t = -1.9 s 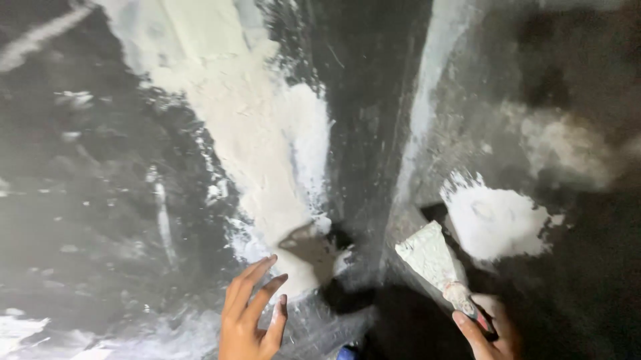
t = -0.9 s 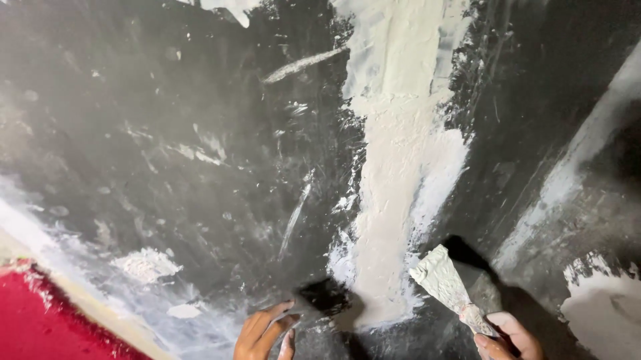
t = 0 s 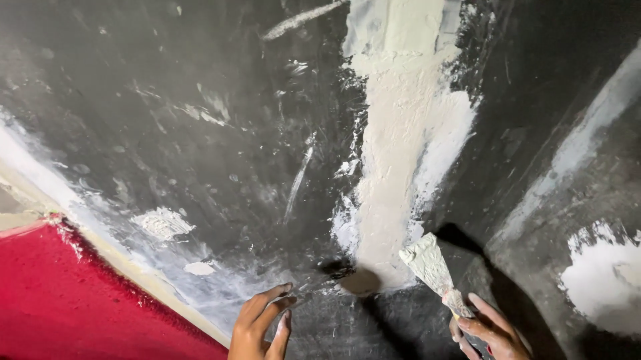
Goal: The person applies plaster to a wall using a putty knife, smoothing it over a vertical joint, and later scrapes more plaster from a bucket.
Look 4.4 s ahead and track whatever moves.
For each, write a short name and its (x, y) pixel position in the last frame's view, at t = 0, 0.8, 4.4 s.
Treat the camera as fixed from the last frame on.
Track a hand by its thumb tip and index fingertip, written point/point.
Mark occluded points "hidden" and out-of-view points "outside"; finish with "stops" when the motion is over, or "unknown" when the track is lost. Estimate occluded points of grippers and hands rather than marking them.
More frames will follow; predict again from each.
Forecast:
plaster-covered putty knife: (447, 291) (496, 191) outside
left hand: (285, 320)/(291, 304) (274, 253)/(282, 234) (278, 154)/(282, 113)
right hand: (465, 341)/(457, 319) (534, 209)/(495, 212) outside

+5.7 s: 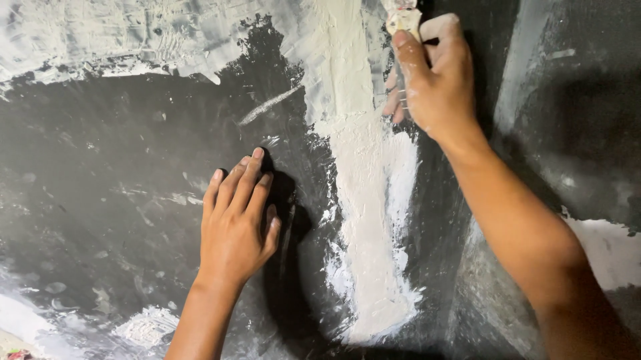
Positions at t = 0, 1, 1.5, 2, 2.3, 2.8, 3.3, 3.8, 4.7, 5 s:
plaster-covered putty knife: (403, 20) (358, 27) (375, 52) (406, 5) outside outside (379, 45) (391, 55) (371, 37) (385, 108)
left hand: (273, 216)/(267, 178) (260, 152)/(256, 127) (255, 147)/(251, 129) (251, 147)/(249, 131) (250, 149)/(250, 131) (252, 148)/(251, 132) (248, 150)/(248, 136) (248, 150)/(248, 136) (245, 145)/(247, 137) (245, 142)/(244, 137)
right hand: (401, 35)/(415, 40) (346, 42)/(388, 15) (371, 62)/(394, 60) (406, 17)/(424, 28) (382, 11)/outside (363, 9)/(383, 14) (379, 62)/(403, 55) (398, 61)/(406, 75) (374, 50)/(382, 60) (394, 117)/(396, 128)

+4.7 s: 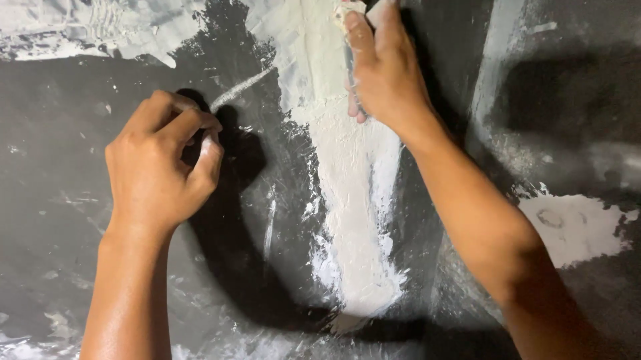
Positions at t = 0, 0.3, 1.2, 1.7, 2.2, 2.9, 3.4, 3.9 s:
plaster-covered putty knife: (350, 10) (367, 92) (355, 70) outside outside outside (435, 28) outside
left hand: (212, 140)/(212, 130) (211, 136)/(209, 131) (214, 143)/(213, 134) (214, 147)/(212, 138) (214, 147)/(211, 133) (206, 149)/(203, 137) stops
right hand: (354, 25)/(363, 37) (377, 102)/(380, 114) (365, 84)/(366, 107) outside outside outside (452, 22)/(450, 58) outside

